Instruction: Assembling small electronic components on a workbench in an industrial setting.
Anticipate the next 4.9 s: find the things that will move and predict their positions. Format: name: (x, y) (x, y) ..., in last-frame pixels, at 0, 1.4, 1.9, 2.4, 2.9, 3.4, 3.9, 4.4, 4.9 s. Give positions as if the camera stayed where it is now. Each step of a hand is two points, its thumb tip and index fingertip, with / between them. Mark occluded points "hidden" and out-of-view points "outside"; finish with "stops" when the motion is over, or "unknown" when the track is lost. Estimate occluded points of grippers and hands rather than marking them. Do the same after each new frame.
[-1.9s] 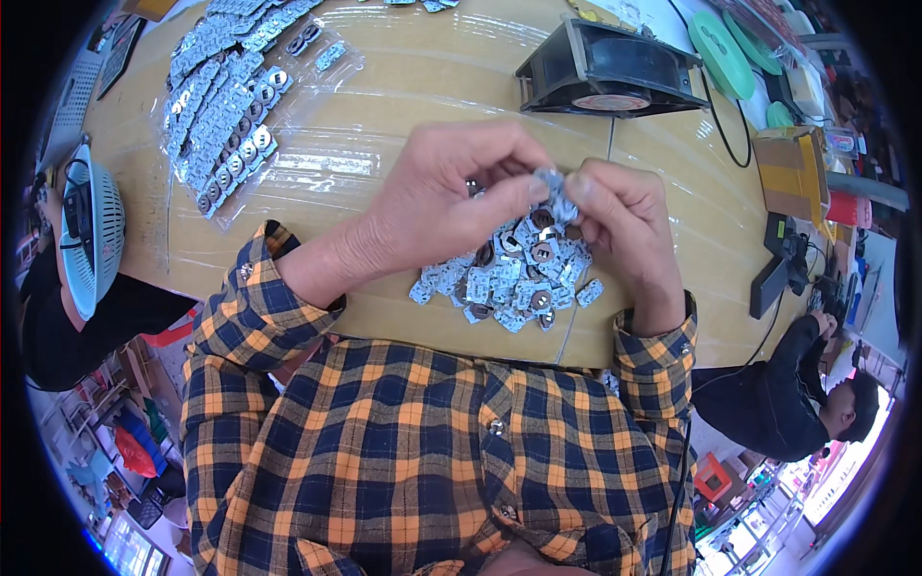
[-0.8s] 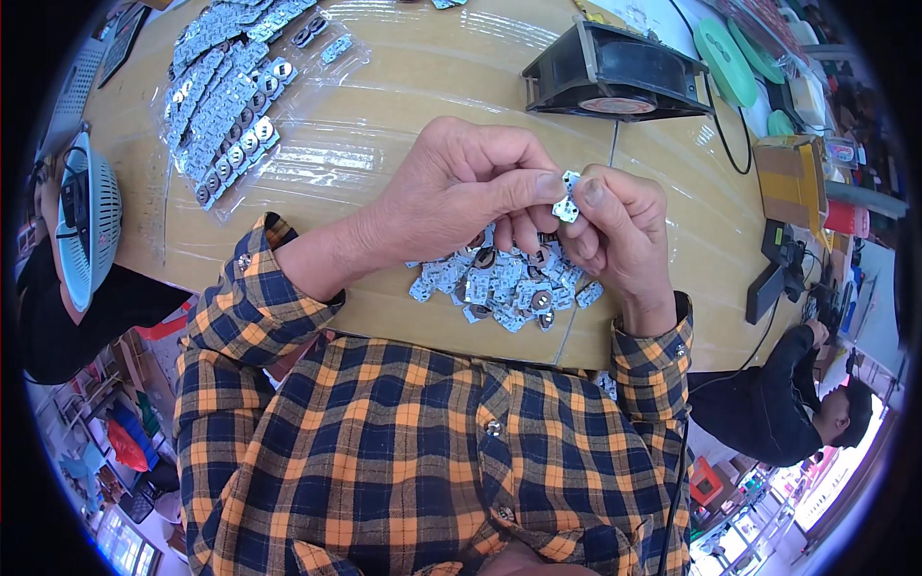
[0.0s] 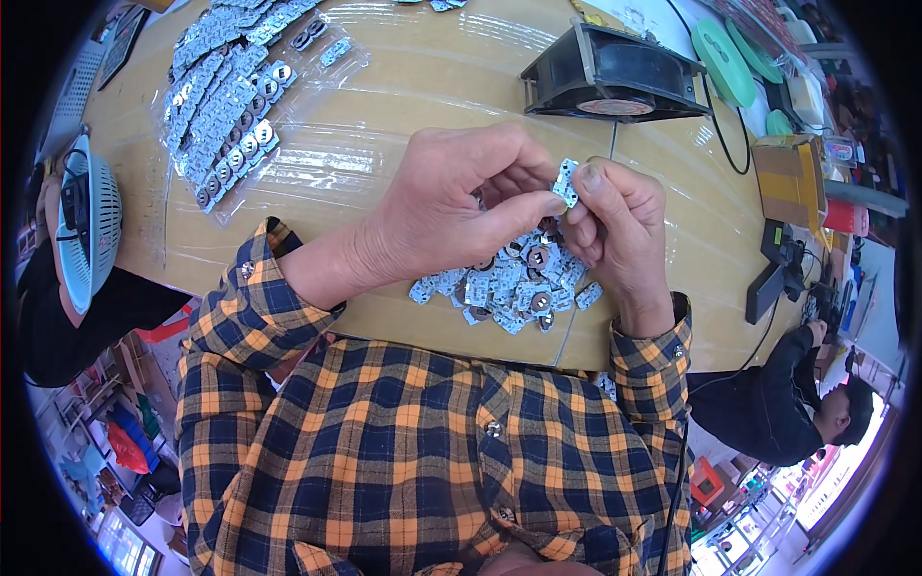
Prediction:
strip of white circuit boards: (236, 164) (451, 230) (489, 209) (479, 163) (480, 143) (504, 169) (519, 208) (550, 176) (549, 174)
left hand: (545, 204)/(550, 177) (437, 187)/(462, 189) (493, 208)/(509, 184) (471, 135)/(474, 85) (464, 122)/(454, 79) (471, 128)/(454, 72) (524, 223)/(519, 208) (519, 183)/(541, 162) (515, 174)/(539, 153)
right hand: (586, 171)/(574, 217) (586, 182)/(569, 218) (584, 187)/(564, 223) (555, 213)/(542, 242) (577, 195)/(562, 217) (581, 200)/(572, 223) (569, 202)/(568, 230) (595, 165)/(576, 200) (583, 171)/(572, 207)

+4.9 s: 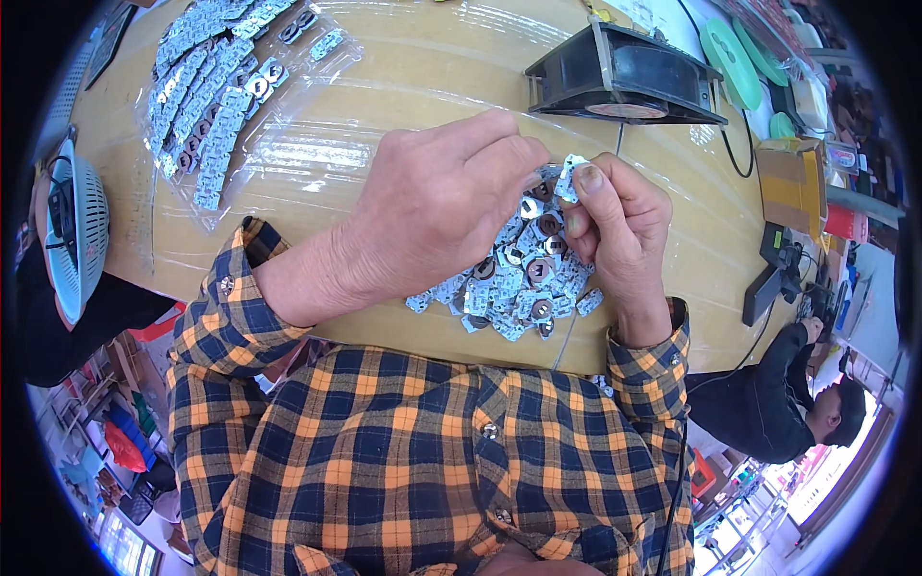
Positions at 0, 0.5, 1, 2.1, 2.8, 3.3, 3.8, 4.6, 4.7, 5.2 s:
strip of white circuit boards: (549, 174) (530, 152) (520, 197) (534, 197) (555, 181) (528, 163) (546, 182) (515, 190) (515, 187) (535, 195)
left hand: (513, 172)/(539, 151) (505, 162)/(533, 145) (523, 205)/(527, 194) (545, 212)/(545, 194) (530, 181)/(556, 162) (521, 176)/(529, 154) (525, 185)/(545, 164) (523, 196)/(537, 192) (528, 202)/(539, 192) (546, 214)/(559, 188)
right hand: (584, 170)/(571, 207) (578, 180)/(575, 211) (565, 206)/(569, 224) (585, 203)/(578, 238) (592, 174)/(574, 213) (587, 158)/(573, 201) (589, 162)/(574, 204) (573, 217)/(572, 219) (569, 216)/(574, 218) (583, 198)/(579, 231)

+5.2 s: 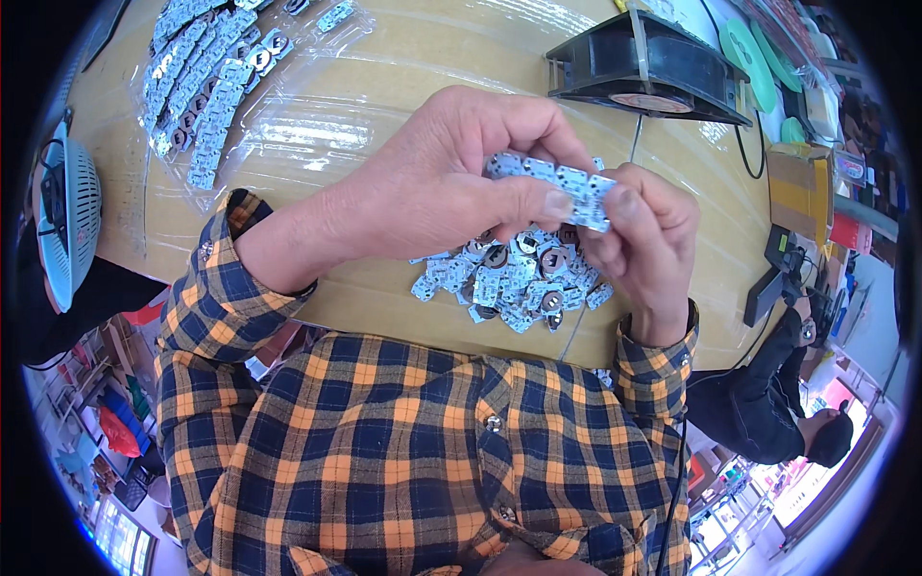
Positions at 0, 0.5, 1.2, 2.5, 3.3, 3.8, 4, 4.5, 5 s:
strip of white circuit boards: (552, 183) (543, 162) (571, 164) (551, 166) (555, 154) (580, 173) (580, 172) (585, 186) (576, 183)
left hand: (565, 205)/(578, 177) (564, 178)/(583, 155) (546, 163)/(577, 142) (545, 178)/(572, 155) (566, 175)/(572, 165) (551, 172)/(578, 150) (552, 170)/(581, 150) (552, 187)/(580, 170) (559, 185)/(576, 166)
right hand: (603, 189)/(594, 223) (627, 162)/(607, 208) (610, 164)/(589, 203) (582, 198)/(584, 209) (627, 163)/(598, 207) (613, 171)/(598, 214) (613, 172)/(591, 209) (621, 165)/(605, 203) (602, 199)/(604, 206)

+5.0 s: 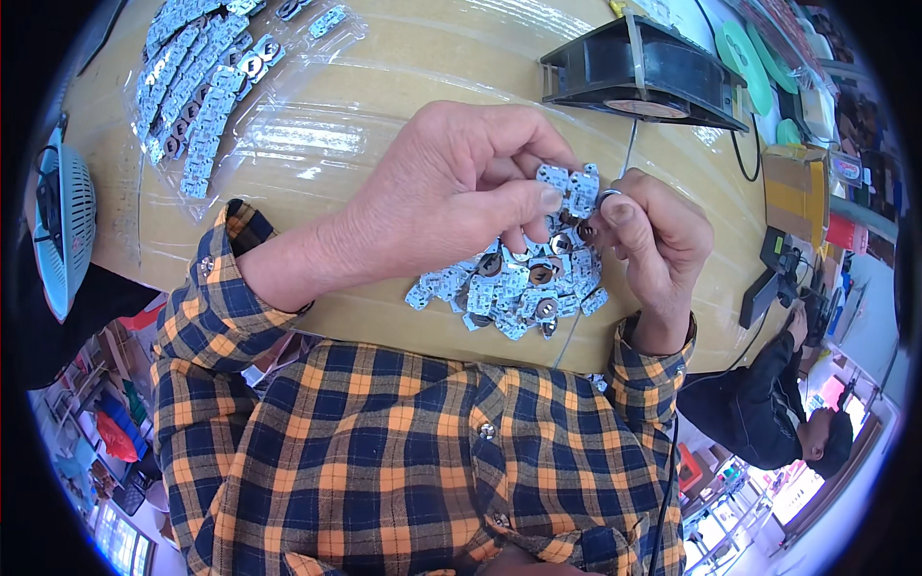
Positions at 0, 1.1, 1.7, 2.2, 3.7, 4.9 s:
strip of white circuit boards: (569, 189) (564, 178) (580, 192) (583, 211) (577, 200) hidden
left hand: (552, 191)/(569, 172) (556, 192)/(578, 155) (543, 181)/(576, 166) (550, 195)/(576, 186) (558, 220)/(561, 191) (222, 125)/(209, 103)
right hand: (595, 204)/(597, 212) (628, 169)/(607, 217) (611, 180)/(593, 222) (614, 183)/(594, 218) (614, 179)/(596, 227) (639, 168)/(618, 195)

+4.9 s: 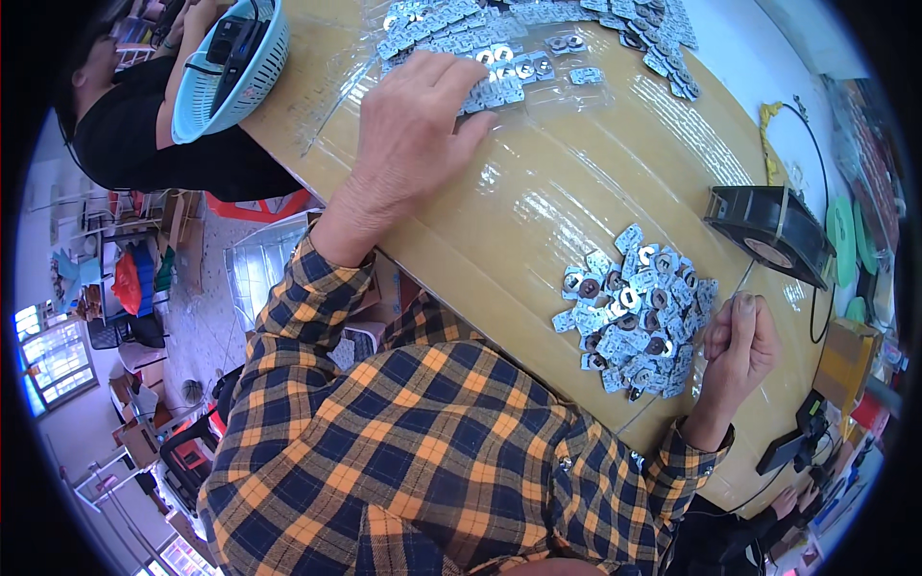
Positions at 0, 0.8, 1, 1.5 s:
strip of white circuit boards: (473, 98) (645, 266) (652, 287) (692, 305)
left hand: (478, 100)/(482, 77) (621, 294)/(658, 306) (630, 304)/(662, 313) (640, 351)/(648, 344)
right hand: (748, 298)/(725, 313) (709, 318)/(679, 346) (711, 317)/(681, 346) (729, 303)/(700, 325)

